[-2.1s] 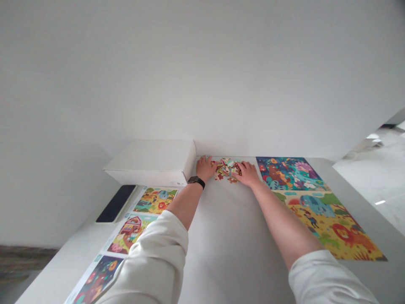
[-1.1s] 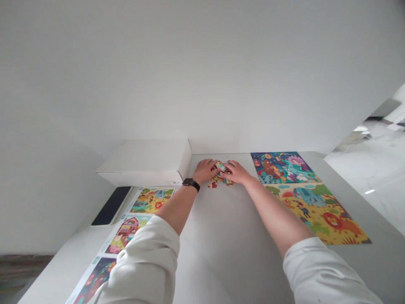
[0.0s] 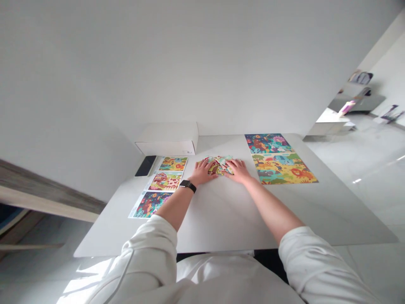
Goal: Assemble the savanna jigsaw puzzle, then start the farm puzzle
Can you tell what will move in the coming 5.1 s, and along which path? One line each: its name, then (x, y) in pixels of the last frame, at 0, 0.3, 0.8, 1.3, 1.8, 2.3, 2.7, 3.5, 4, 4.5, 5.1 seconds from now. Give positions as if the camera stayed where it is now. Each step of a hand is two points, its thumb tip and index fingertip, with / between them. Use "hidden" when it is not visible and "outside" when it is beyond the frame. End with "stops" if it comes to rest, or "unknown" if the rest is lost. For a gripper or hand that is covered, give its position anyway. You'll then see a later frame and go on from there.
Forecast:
brown and yellow fence puzzle piece: hidden hidden hidden hidden hidden (238, 164) (223, 180) (227, 182) (227, 182) (227, 182) (245, 191)
left hand: (216, 176)/(214, 161) (212, 170)/(210, 159) (219, 168)/(215, 157) (213, 176)/(214, 179) (213, 176)/(214, 180) (217, 177)/(215, 181) (224, 179)/(219, 181) (225, 180)/(220, 183) stops
right hand: (224, 174)/(225, 163) (227, 169)/(227, 159) (234, 168)/(235, 160) (238, 171)/(240, 164) (237, 165)/(241, 163) (238, 166)/(241, 161) (226, 184)/(226, 173) (229, 180)/(233, 183) (229, 181)/(232, 184) (230, 181)/(231, 179) (245, 191)/(246, 188)

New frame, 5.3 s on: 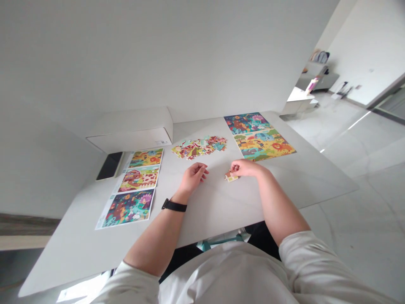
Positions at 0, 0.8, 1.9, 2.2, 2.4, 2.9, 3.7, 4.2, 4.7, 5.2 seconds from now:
left hand: (208, 165)/(206, 168) (208, 166)/(206, 168) (206, 164)/(205, 167) (206, 164)/(206, 168) (206, 164)/(206, 167) (207, 165)/(206, 167) (191, 159)/(185, 153) (186, 158)/(189, 164) (192, 159)/(193, 171) (195, 160)/(196, 168)
right hand: (232, 176)/(232, 173) (234, 178)/(233, 174) (218, 148)/(219, 144) (220, 139)/(224, 142) (219, 139)/(223, 143) (217, 143)/(216, 145) (216, 150)/(213, 151) (222, 146)/(218, 145) (206, 146)/(202, 139) (217, 141)/(220, 140)

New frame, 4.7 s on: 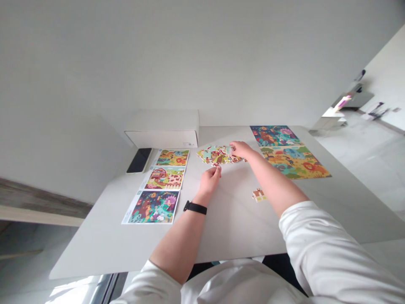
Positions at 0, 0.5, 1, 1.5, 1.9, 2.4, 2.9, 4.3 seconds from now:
brown and yellow fence puzzle piece: (259, 196) (259, 196) (259, 196) (267, 205) (269, 210) (267, 209) stops
pale green sky puzzle piece: hidden (244, 151) (264, 160) (256, 162) (254, 165) (249, 171) (248, 170) hidden
left hand: (220, 166)/(219, 178) (223, 168)/(221, 176) (243, 189)/(245, 182) (263, 209)/(269, 207) (266, 217)/(268, 215) (265, 216)/(267, 213) (253, 195)/(253, 194) (225, 172)/(223, 180)
right hand: (231, 154)/(228, 146) (246, 151)/(248, 151) (269, 160)/(270, 158) (261, 162)/(260, 158) (258, 164)/(257, 161) (251, 172)/(247, 168) (251, 171)/(247, 168) (226, 154)/(223, 147)

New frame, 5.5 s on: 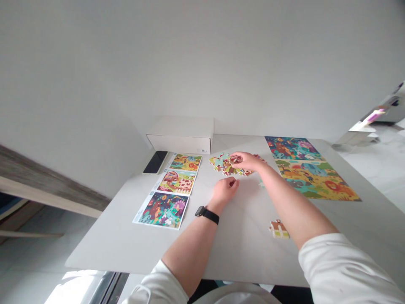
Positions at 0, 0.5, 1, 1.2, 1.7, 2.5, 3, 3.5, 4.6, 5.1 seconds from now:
brown and yellow fence puzzle piece: hidden hidden (241, 173) (250, 181) (257, 180) (259, 222) (263, 224) stops
left hand: (236, 181)/(234, 187) (228, 169)/(226, 172) (239, 174)/(238, 180) (244, 181)/(242, 188) (246, 187)/(244, 180) (260, 231)/(263, 222) (265, 234)/(266, 224) (264, 232)/(267, 224) (270, 243)/(279, 235) (251, 187)/(249, 189)
right hand: (231, 167)/(228, 157) (235, 174)/(230, 162) (243, 173)/(245, 174) (253, 181)/(254, 181) (260, 184)/(262, 185) (286, 215)/(282, 213) (282, 228)/(279, 228) (282, 228)/(278, 228) (282, 229)/(278, 228) (291, 221)/(285, 216)

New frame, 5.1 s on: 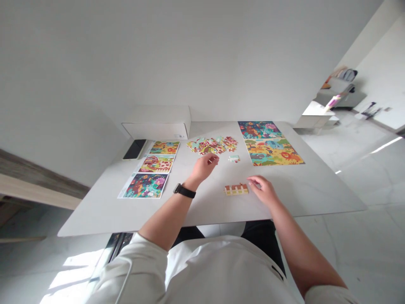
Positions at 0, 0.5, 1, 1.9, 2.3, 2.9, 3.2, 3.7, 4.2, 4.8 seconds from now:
red and white spotted puzzle piece: hidden hidden hidden (238, 160) (239, 163) (234, 167) (237, 170) (242, 173) (242, 176) (240, 178)
left hand: (218, 160)/(218, 163) (209, 154)/(210, 160) (211, 155)/(211, 158) (215, 159)/(211, 162) (226, 162)/(223, 163) (231, 170)/(224, 168) (231, 172)/(227, 169) (240, 194)/(241, 188) stops
right hand: (250, 183)/(247, 180) (243, 169)/(242, 168) (219, 153)/(222, 146) (237, 157)/(241, 158) (242, 161)/(244, 162) (236, 165)/(237, 165) (237, 166)/(237, 164) (240, 170)/(241, 168) (239, 177)/(238, 173) (240, 178)/(238, 176)

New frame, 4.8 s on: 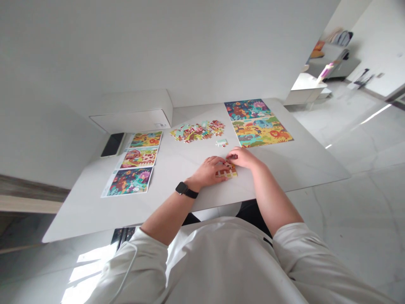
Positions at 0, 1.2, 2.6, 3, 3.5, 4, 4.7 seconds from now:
left hand: (226, 178)/(230, 170) (227, 180)/(230, 173) (186, 138)/(191, 149) (190, 141)/(193, 155) (192, 144)/(197, 153) (192, 144)/(196, 153) (191, 138)/(192, 145)
right hand: (228, 162)/(226, 160) (225, 156)/(223, 155) (226, 149)/(223, 148) (216, 139)/(211, 133) (205, 137)/(203, 129) (191, 139)/(188, 131) (198, 135)/(203, 135)

